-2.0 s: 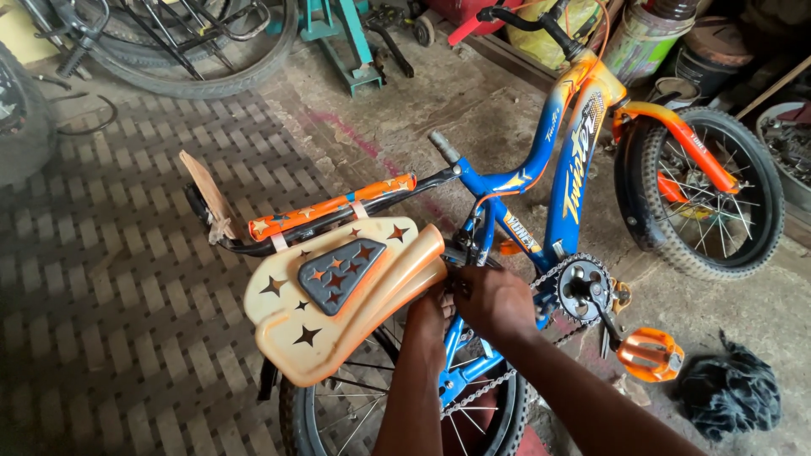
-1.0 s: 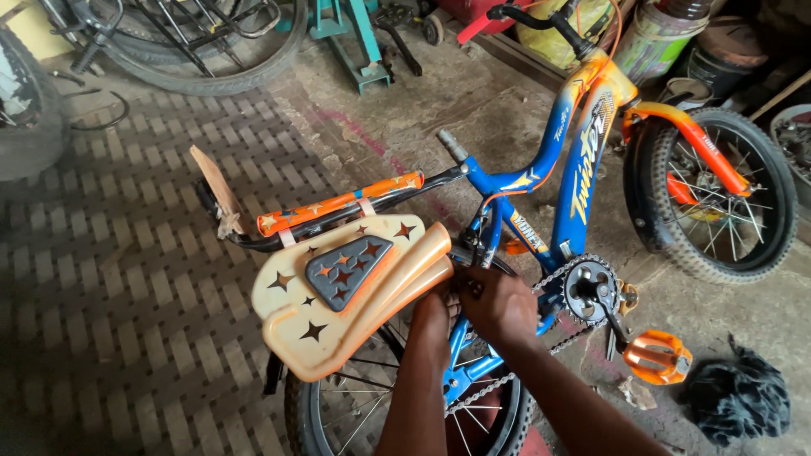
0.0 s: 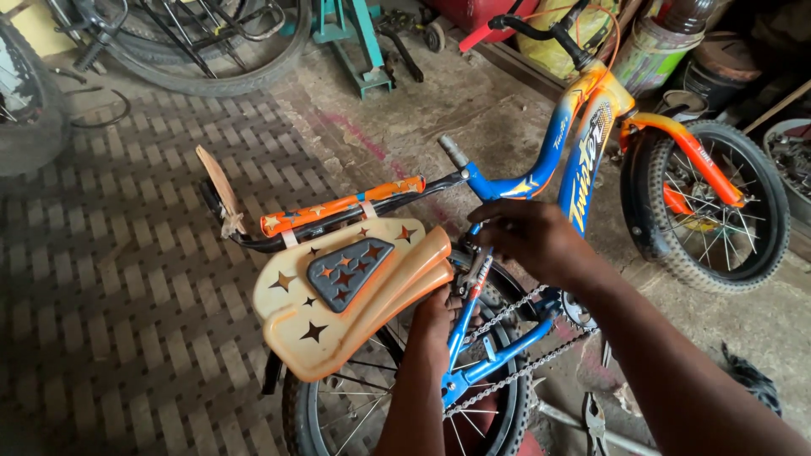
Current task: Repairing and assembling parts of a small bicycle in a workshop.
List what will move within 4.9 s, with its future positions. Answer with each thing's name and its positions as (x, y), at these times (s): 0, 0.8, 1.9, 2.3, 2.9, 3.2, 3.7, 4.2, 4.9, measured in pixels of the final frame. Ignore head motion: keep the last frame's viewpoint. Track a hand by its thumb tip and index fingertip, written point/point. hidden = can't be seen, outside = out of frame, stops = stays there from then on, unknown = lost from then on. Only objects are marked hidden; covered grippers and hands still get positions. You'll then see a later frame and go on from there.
small steel wrench: (475, 266) (468, 270) (463, 283) (461, 280) (467, 274) (470, 272) (475, 267) (485, 272) (526, 262)
right hand: (485, 234)/(477, 224) (463, 244)/(459, 233) (475, 288)/(466, 275) (464, 261)/(450, 254) (440, 302)/(418, 293) (434, 296)/(412, 298) (482, 240)/(477, 230) (512, 242)/(501, 241) (529, 281)/(516, 280)

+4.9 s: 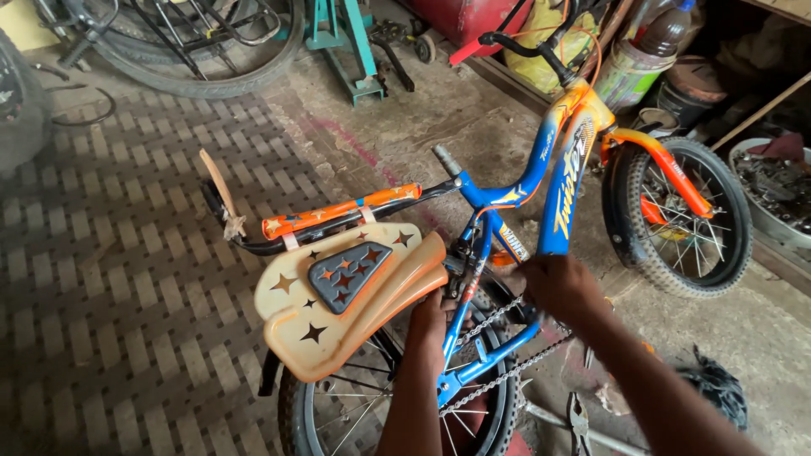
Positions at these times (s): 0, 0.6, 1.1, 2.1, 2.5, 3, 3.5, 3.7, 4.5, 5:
small steel wrench: (517, 263) (451, 281) (452, 280) (455, 279) (458, 279) (453, 280) (450, 289) (450, 295) (464, 276) (461, 286)
left hand: (437, 283)/(465, 304) (442, 284)/(444, 287) (443, 288)/(455, 303) (444, 281)/(447, 287) (445, 278)/(449, 285) (444, 283)/(447, 291) (449, 288)/(458, 291) (447, 284)/(455, 290) (447, 280)/(447, 284) (445, 284)/(438, 284)
right hand: (520, 282)/(507, 281) (456, 263)/(446, 255) (443, 296)/(430, 284) (448, 269)/(447, 256) (461, 266)/(467, 258) (450, 261)/(438, 260) (439, 273)/(428, 264) (443, 280)/(434, 272) (466, 256)/(461, 244) (475, 271)/(457, 267)

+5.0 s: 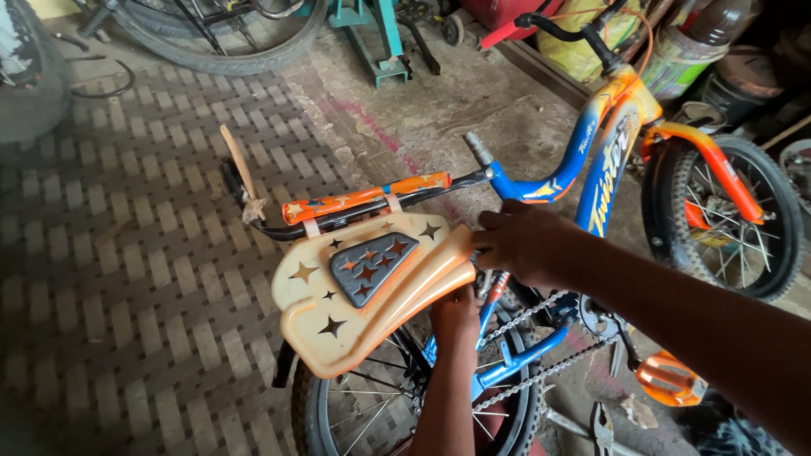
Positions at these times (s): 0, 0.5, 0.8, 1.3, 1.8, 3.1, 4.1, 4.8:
small blue and orange bicycle: (535, 223) (535, 225) (534, 226) (536, 230) (520, 229) (526, 226) (685, 192) (673, 216)
small steel wrench: (485, 281) hidden hidden hidden (545, 250) (487, 295) (612, 233) outside
left hand: (465, 277)/(456, 277) (471, 282)/(481, 295) (468, 280)/(480, 293) (462, 278)/(471, 286) (426, 176)/(417, 194) (268, 130)/(251, 129) (338, 50)/(302, 25) (301, 70)/(249, 98)
right hand: (501, 267)/(482, 262) (470, 289)/(470, 281) (470, 282)/(463, 272) (480, 276)/(467, 262) (533, 270)/(521, 280) (479, 304)/(464, 322) (615, 246)/(617, 245) outside

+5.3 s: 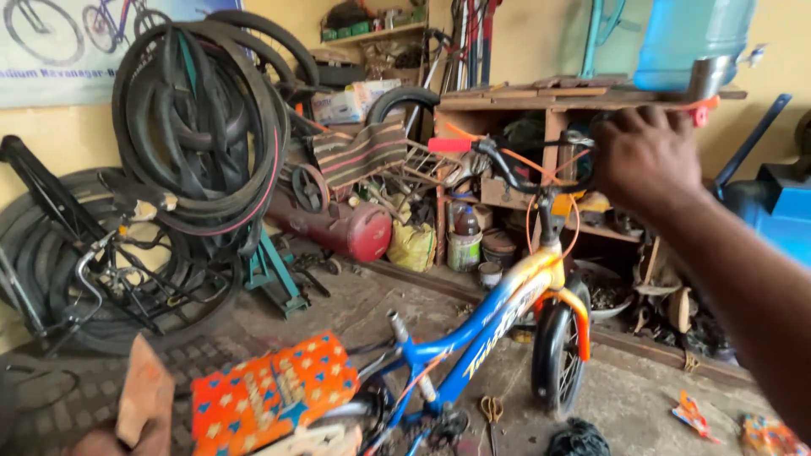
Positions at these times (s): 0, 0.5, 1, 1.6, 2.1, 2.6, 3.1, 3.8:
small blue and orange bicycle: (437, 361) (499, 342) (550, 314) (541, 327) (541, 331) (546, 333) (546, 329) (536, 343)
small steel wrench: (583, 142) (686, 138) (723, 158) (737, 141) (743, 149) (752, 128) (762, 104) (767, 110)
left hand: (127, 423)/(109, 410) (188, 281)/(161, 238) (488, 191)/(485, 130) (466, 168)/(463, 149) (472, 174)/(463, 147) (483, 182)/(463, 140) (473, 177)/(463, 141) (481, 173)/(468, 145)
right hand: (597, 146)/(599, 132) (707, 153)/(718, 157) (747, 181)/(763, 159) (742, 159)/(760, 149) (741, 164)/(746, 150) (738, 149)/(741, 130) (762, 121)/(778, 127) (770, 127)/(808, 155)

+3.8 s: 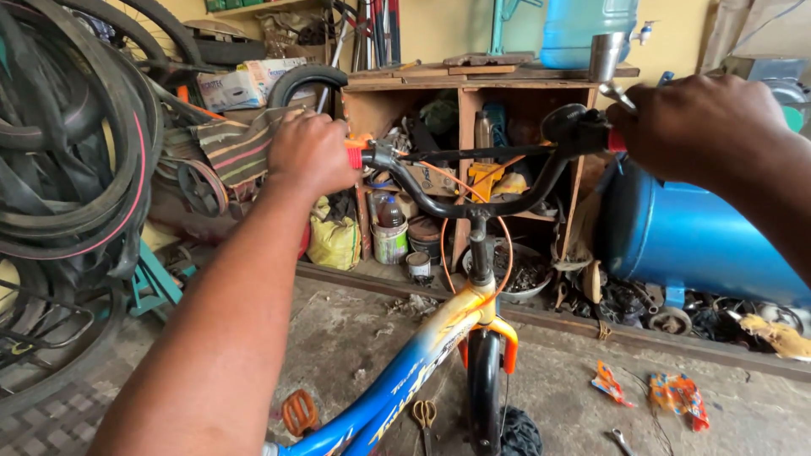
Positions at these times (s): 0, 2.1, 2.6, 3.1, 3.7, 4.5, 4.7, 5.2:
small blue and orange bicycle: (437, 342) hidden hidden (302, 435) (302, 440) (247, 453) outside outside
small steel wrench: (618, 96) hidden hidden hidden (275, 352) (160, 379) (99, 380) (1, 392)
left hand: (355, 170)/(338, 138) (180, 370)/(156, 342) (144, 435)/(108, 400) (259, 415)/(244, 380) outside outside outside outside

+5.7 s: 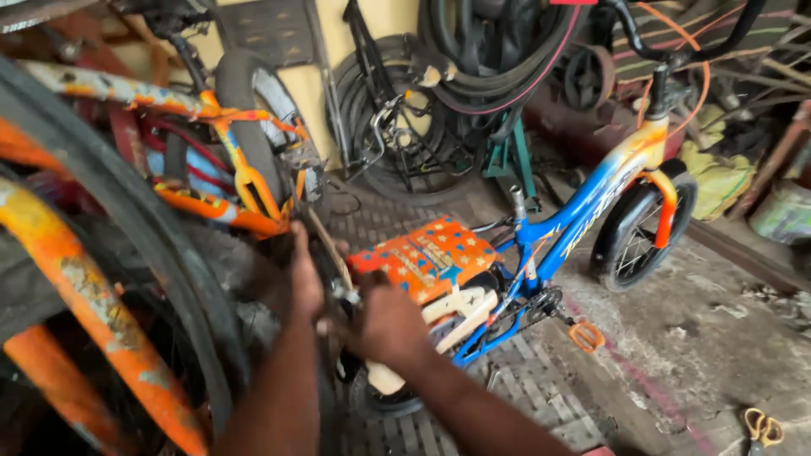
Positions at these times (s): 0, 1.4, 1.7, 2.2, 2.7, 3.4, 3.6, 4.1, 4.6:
small blue and orange bicycle: (522, 260) (791, 292) (787, 262) (774, 262) (766, 267) (715, 265) (704, 263) (634, 253) (621, 258)
small steel wrench: (345, 294) outside outside outside outside outside outside outside outside
left hand: (295, 227)/(337, 246) outside outside (772, 200)/(757, 198) (751, 235)/(733, 238) (725, 212)/(713, 235) (707, 208)/(692, 234) (648, 207)/(614, 245) (674, 225)/(648, 207)
right hand: (322, 331)/(361, 279) outside outside outside outside unknown

